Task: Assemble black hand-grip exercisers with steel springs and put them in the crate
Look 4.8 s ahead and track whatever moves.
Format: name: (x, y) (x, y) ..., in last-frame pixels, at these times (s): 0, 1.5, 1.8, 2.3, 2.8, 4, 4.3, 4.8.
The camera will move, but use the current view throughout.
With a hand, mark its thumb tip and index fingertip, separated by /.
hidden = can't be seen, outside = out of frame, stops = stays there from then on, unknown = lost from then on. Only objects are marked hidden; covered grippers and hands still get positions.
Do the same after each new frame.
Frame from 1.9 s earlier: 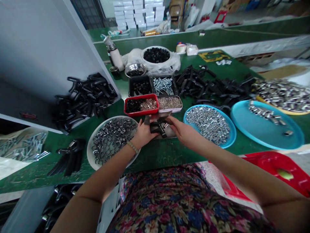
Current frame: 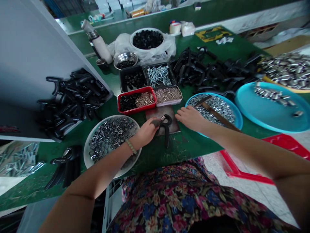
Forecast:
thin pink-handled pin tool: hidden hidden (176, 103) (174, 120) (175, 120) (182, 117) stops
left hand: (157, 127)/(161, 123) (158, 129)/(161, 127) (158, 129)/(160, 124) (158, 128)/(159, 124) (158, 128)/(159, 125) (160, 126)/(160, 125) (159, 127)/(159, 127) (160, 130)/(159, 129)
right hand: (180, 119)/(180, 120) (153, 107)/(154, 110) (176, 106)/(176, 107) (170, 120)/(172, 119) (174, 117)/(178, 118) (166, 93)/(168, 93) (163, 106)/(163, 106) (163, 116)/(164, 116)

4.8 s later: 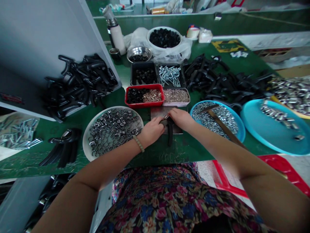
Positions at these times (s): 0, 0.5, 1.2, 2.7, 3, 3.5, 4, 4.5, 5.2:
wooden-handled hammer: (225, 129) (224, 126) (195, 116) (198, 128) (196, 130) (193, 131) (185, 128) (213, 121) (222, 138)
black hand-grip exerciser: (168, 125) (168, 124) (169, 123) (168, 123) (168, 123) (168, 125) (165, 125) (167, 124) (176, 125)
left hand: (164, 128)/(163, 128) (163, 127)/(162, 127) (164, 128)/(163, 128) (168, 118)/(166, 119) (169, 120)/(166, 121) (167, 126)/(167, 123) (157, 138)/(160, 134) (143, 96)/(143, 94) (162, 120)/(161, 114)
right hand: (169, 116)/(169, 116) (217, 122)/(221, 117) (189, 121)/(186, 110) (198, 130)/(195, 121) (198, 132)/(194, 123) (195, 134)/(191, 124) (185, 134)/(181, 122) (208, 124)/(211, 118) (185, 126)/(183, 130)

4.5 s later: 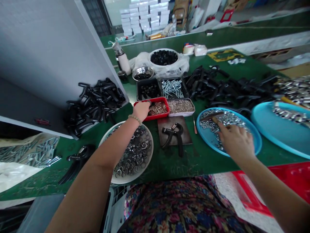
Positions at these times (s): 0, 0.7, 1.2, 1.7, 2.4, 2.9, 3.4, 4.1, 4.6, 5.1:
wooden-handled hammer: (222, 128) (236, 145) stops
black hand-grip exerciser: (174, 134) (183, 135) (184, 136) (182, 133) (97, 143) (75, 162) (72, 163) stops
silver adjustment bolt: hidden hidden hidden hidden hidden hidden hidden (188, 119) (176, 127) (173, 139)
small black adjustment knob: hidden hidden hidden hidden hidden hidden hidden hidden (182, 130) (178, 143)
left hand: (148, 109)/(148, 107) (169, 131)/(168, 126) (169, 132)/(168, 127) (168, 138)/(168, 131) (98, 146)/(97, 142) (70, 167)/(67, 168) (67, 164)/(60, 163) (152, 94)/(151, 91) (172, 124)/(171, 121) (175, 144)/(171, 132)
right hand: (216, 131)/(218, 125) (192, 136)/(191, 139) (194, 138)/(192, 141) (188, 134)/(186, 136) (166, 100)/(167, 102) (170, 97)/(172, 96) (171, 93)/(173, 92) (187, 119)/(187, 120) (175, 130)/(175, 128) (175, 143)/(173, 135)

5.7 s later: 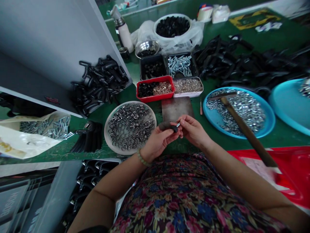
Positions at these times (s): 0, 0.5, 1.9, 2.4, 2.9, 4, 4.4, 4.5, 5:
silver adjustment bolt: (178, 125) (178, 118) (231, 115) (198, 122) (191, 116) (185, 115) (191, 109) (188, 110) (188, 121)
small black adjustment knob: (175, 129) (182, 122) (233, 124) (202, 127) (200, 120) (191, 120) (196, 115) (193, 116) (192, 125)
black slotted grip handle: hidden hidden hidden hidden hidden hidden (108, 74) (121, 82) (175, 119)
left hand: (175, 130)/(175, 126) (149, 118)/(149, 119) (223, 107)/(223, 106) (198, 119)/(196, 115) (181, 110)/(191, 115) (131, 84)/(131, 81) (113, 73)/(116, 72) (122, 74)/(123, 71) (189, 114)/(180, 110)
right hand: (180, 121)/(179, 122) (181, 123)/(180, 120) (236, 125)/(234, 122) (206, 132)/(199, 127) (202, 120)/(198, 117) (193, 120)/(190, 118) (198, 115)/(196, 113) (195, 117)/(193, 114) (194, 126)/(189, 122)

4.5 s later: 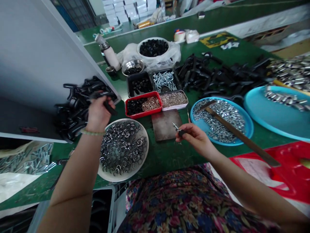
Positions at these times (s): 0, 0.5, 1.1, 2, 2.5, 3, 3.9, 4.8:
wooden-handled hammer: (237, 133) (237, 133) (237, 133) (237, 133) (237, 133) (237, 133) (192, 124) (247, 129)
silver adjustment bolt: (176, 127) (178, 138) hidden hidden hidden hidden hidden hidden
small black adjustment knob: (181, 133) (182, 142) (186, 150) hidden hidden hidden hidden hidden
black slotted grip handle: (108, 105) (165, 138) (172, 145) (168, 126) (168, 126) (167, 127) (168, 125) (165, 122)
left hand: (109, 98)/(109, 95) (176, 133)/(169, 127) (185, 154)/(177, 140) (169, 132)/(171, 122) (168, 132)/(166, 118) (169, 132)/(164, 117) (169, 132)/(165, 119) (168, 114)/(163, 108)
right hand: (183, 134)/(181, 130) (183, 143)/(178, 140) (188, 151)/(185, 141) (152, 104)/(152, 103) (160, 105)/(156, 106) (168, 119)/(170, 120) (188, 124)/(183, 117) (309, 97)/(305, 104)

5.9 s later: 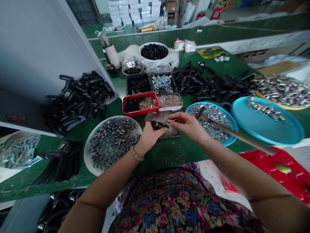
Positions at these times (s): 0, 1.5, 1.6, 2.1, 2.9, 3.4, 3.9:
black slotted grip handle: (159, 126) (165, 134) (164, 137) (161, 144) (155, 123) (156, 133) (156, 133)
steel coil spring: (169, 121) (163, 116) (164, 118) (169, 123) (166, 120) (167, 127) (167, 127)
black curved grip handle: hidden (221, 91) (198, 114) (189, 143) (158, 115) (157, 122) (157, 122)
left hand: (167, 128)/(156, 114) (165, 119)/(162, 125) (167, 121)/(163, 126) (168, 129)/(161, 134) (160, 127)/(161, 123) (145, 102)/(145, 102) (145, 100)/(146, 96)
right hand: (169, 124)/(168, 119) (211, 82)/(205, 85) (201, 94)/(197, 96) (172, 117)/(176, 128) (150, 103)/(151, 104) (150, 98)/(149, 97) (169, 114)/(169, 110)

